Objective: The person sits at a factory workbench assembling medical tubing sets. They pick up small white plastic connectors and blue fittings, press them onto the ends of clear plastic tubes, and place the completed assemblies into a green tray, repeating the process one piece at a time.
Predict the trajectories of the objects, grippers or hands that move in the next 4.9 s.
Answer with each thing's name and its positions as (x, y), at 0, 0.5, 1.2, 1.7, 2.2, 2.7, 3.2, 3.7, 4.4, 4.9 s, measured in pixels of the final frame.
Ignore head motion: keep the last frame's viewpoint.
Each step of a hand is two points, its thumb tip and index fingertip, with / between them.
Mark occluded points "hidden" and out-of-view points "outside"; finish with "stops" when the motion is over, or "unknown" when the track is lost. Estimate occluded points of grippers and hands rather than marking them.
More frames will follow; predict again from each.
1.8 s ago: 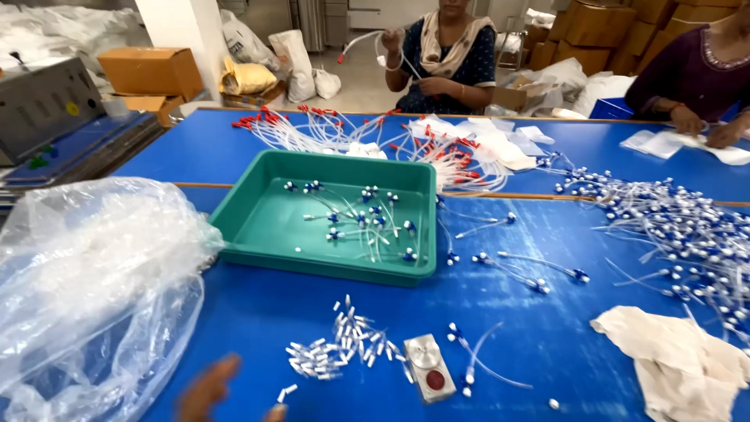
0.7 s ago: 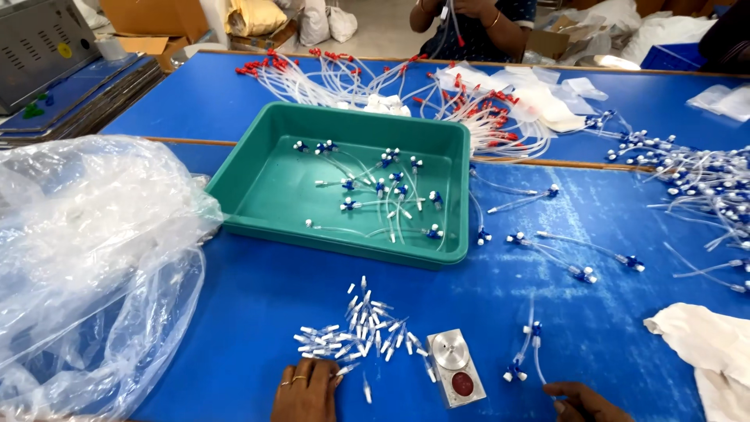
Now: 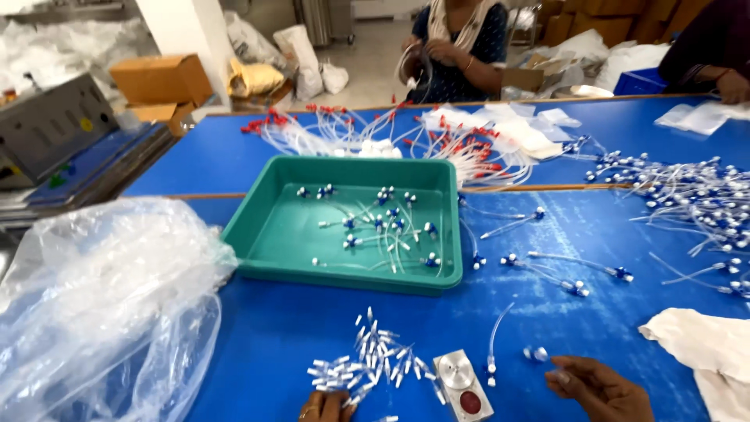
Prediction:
clear tube with blue stopcock: (555, 365) (605, 401) (474, 390) (444, 401) outside (469, 393) (467, 391) (479, 401) hidden hidden
clear tube with blue stopcock: (492, 340) (492, 340) (492, 340) (492, 340) (492, 340) (492, 340) (492, 340) (492, 340) (499, 331) (574, 372)
small white-capped connector: hidden hidden (335, 411) (332, 404) outside outside outside outside hidden hidden
left hand: (352, 401)/(345, 388) (338, 395)/(332, 391) (335, 408)/(333, 399) (327, 411)/(331, 382) outside outside outside outside (373, 303)/(375, 321) outside/(410, 408)
right hand: (565, 373)/(559, 361) (596, 362)/(587, 349) (504, 404)/(497, 385) (490, 406)/(495, 402) outside outside outside outside (500, 335)/(518, 334) (564, 376)/(567, 377)

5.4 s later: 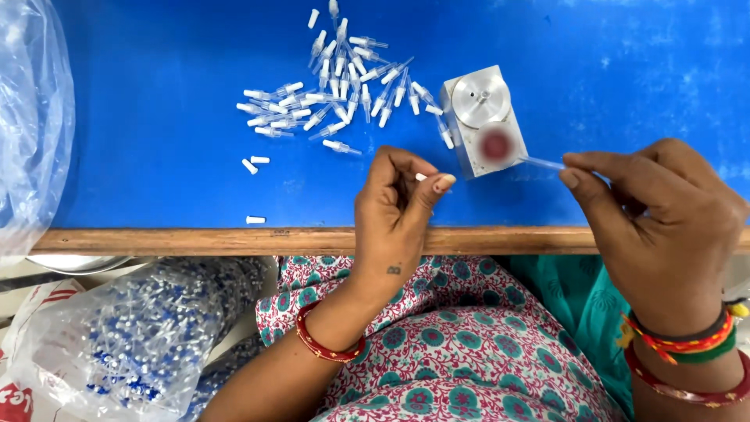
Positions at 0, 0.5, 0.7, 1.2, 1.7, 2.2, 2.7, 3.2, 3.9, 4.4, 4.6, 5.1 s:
clear tube with blue stopcock: (560, 166) (530, 193) (505, 216) (507, 210) (519, 206) (509, 213) (511, 212) outside hidden hidden hidden hidden
clear tube with blue stopcock: hidden hidden hidden hidden hidden hidden hidden hidden (615, 20) (592, 78) stops
clear tube with blue stopcock: outside outside outside outside outside outside outside outside (632, 39) (581, 111) stops
small white-capped connector: (427, 179) (458, 189) (469, 202) (479, 215) (487, 210) (491, 218) (496, 217) hidden hidden hidden hidden hidden
left hand: (446, 177)/(434, 175) (445, 180)/(449, 189) (460, 190)/(448, 208) (475, 197)/(460, 211) (487, 199)/(473, 208) (494, 206)/(474, 217) (503, 198)/(481, 213) outside/(332, 7) (406, 186)/(396, 168) (405, 208)/(387, 177) (365, 219)/(360, 195) (370, 209)/(392, 196)
right hand: (569, 170)/(578, 147) (552, 189)/(548, 180) (514, 221)/(508, 215) (530, 206)/(521, 208) (537, 210)/(529, 210) (522, 214)/(520, 210) (516, 216)/(522, 213) outside (632, 59)/(632, 67) unknown

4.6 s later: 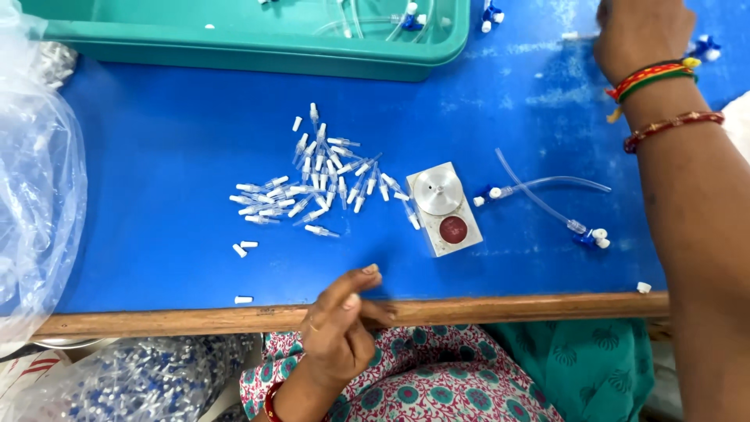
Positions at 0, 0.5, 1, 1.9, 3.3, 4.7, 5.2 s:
clear tube with blue stopcock: (592, 36) (662, 52) outside outside hidden hidden hidden
left hand: (349, 297)/(341, 278) (353, 287)/(370, 281) (373, 295)/(384, 290) (375, 286)/(387, 276) (388, 286)/(392, 280) unknown
right hand: (617, 23)/(611, 19) (599, 42)/(598, 29) outside outside outside outside outside

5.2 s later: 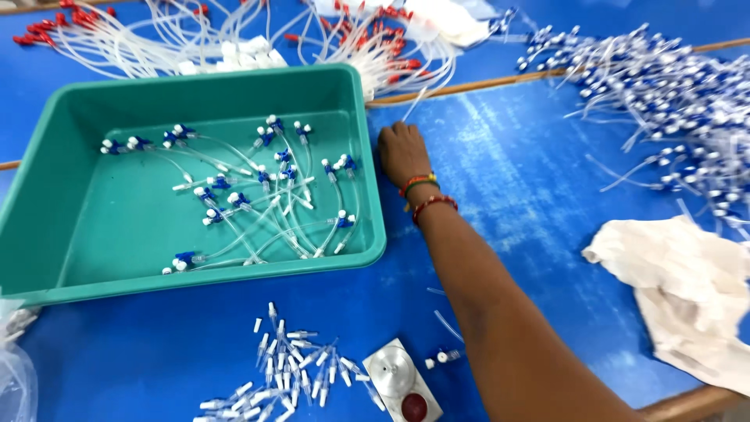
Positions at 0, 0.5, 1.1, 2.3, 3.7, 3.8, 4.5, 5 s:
clear tube with blue stopcock: (457, 354) (457, 354) (457, 354) (510, 391) outside outside outside outside
right hand: (379, 147)/(381, 141) (429, 218)/(414, 213) (427, 383)/(407, 344) outside outside outside outside outside

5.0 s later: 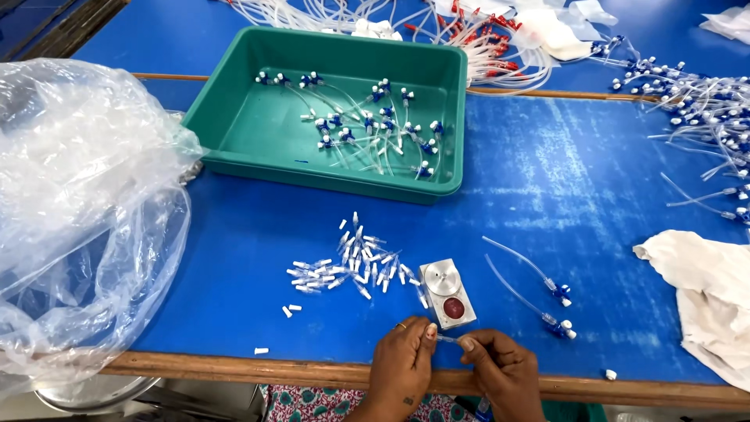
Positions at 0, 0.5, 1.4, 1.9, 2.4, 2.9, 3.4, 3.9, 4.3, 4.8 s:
clear tube with blue stopcock: (459, 342) (482, 340) hidden hidden hidden hidden hidden hidden hidden hidden
clear tube with blue stopcock: (521, 299) (521, 299) (480, 321) (477, 322) (452, 347) (456, 345) (457, 348) (455, 345) (451, 352) (364, 173)
small white-capped connector: (442, 338) (427, 306) hidden hidden hidden hidden hidden hidden hidden hidden
small white-capped connector: hidden hidden hidden (397, 316) (440, 344) (437, 342) (436, 342) (440, 343) (442, 349) (338, 201)
left hand: (432, 322)/(427, 348) (415, 299)/(422, 320) (365, 298)/(353, 295) (384, 310)/(389, 320) (428, 328)/(426, 350) (426, 329)/(424, 353) (427, 327)/(424, 352) (433, 333)/(427, 346) (437, 341)/(430, 351) (324, 218)/(346, 230)
right hand: (469, 342)/(463, 341) (505, 324)/(494, 318) (490, 312)/(488, 303) (483, 325)/(481, 317) (466, 343)/(461, 345) (470, 343)/(464, 348) (471, 349)/(464, 353) (467, 350)/(464, 350) (463, 355)/(459, 355) (544, 280)/(545, 258)

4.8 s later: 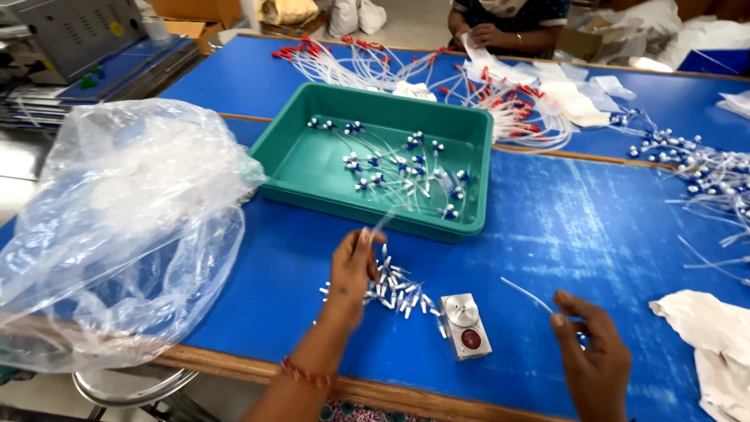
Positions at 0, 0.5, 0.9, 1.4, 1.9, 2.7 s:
clear tube with blue stopcock: (398, 209) (304, 170) stops
clear tube with blue stopcock: (540, 301) (532, 299) (494, 343) (491, 355) (469, 368) (473, 384)
small white-capped connector: hidden hidden hidden (369, 324) (444, 361) (430, 348)
left hand: (362, 241)/(379, 255) (294, 292)/(303, 288) (331, 324)/(328, 309) (367, 324)/(369, 318) (438, 348)/(428, 365) (424, 341)/(420, 351)
right hand: (556, 320)/(558, 300) (530, 304)/(532, 297) (495, 342)/(501, 335) (489, 357)/(491, 353) (476, 371)/(473, 372) (500, 373)/(486, 365)

